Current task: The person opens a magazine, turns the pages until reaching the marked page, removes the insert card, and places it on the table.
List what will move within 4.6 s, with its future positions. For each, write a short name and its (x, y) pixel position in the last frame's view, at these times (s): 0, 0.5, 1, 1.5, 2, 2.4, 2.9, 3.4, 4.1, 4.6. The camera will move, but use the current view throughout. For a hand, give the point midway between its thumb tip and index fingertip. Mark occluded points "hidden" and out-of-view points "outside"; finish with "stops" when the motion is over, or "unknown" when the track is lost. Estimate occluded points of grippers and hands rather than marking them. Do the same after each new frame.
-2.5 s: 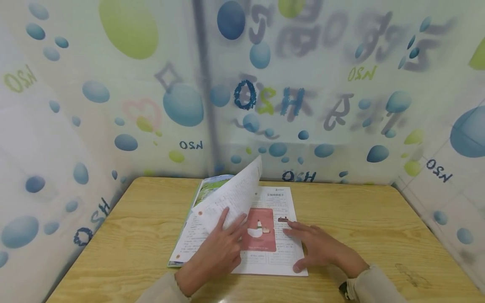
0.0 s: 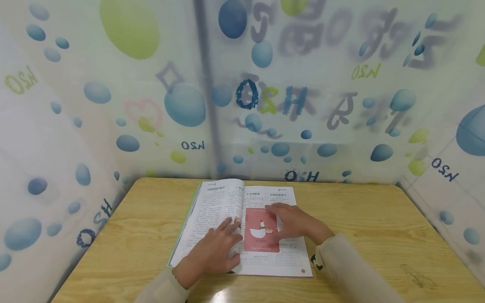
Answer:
pink illustrated insert card: (261, 230) (262, 229) (262, 229) (260, 231) (266, 233) (294, 222) (324, 221) (332, 231) stops
right hand: (262, 224) (259, 224) (259, 223) (258, 218) (268, 214) (296, 203) (327, 202) (335, 213) (331, 222) (329, 222)

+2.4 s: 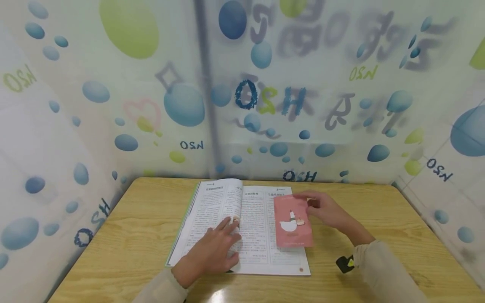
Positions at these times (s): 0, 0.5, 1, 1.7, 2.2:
pink illustrated insert card: (293, 221) (322, 220) (330, 230) stops
right hand: (295, 202) (325, 201) (332, 212) (328, 221) (327, 221)

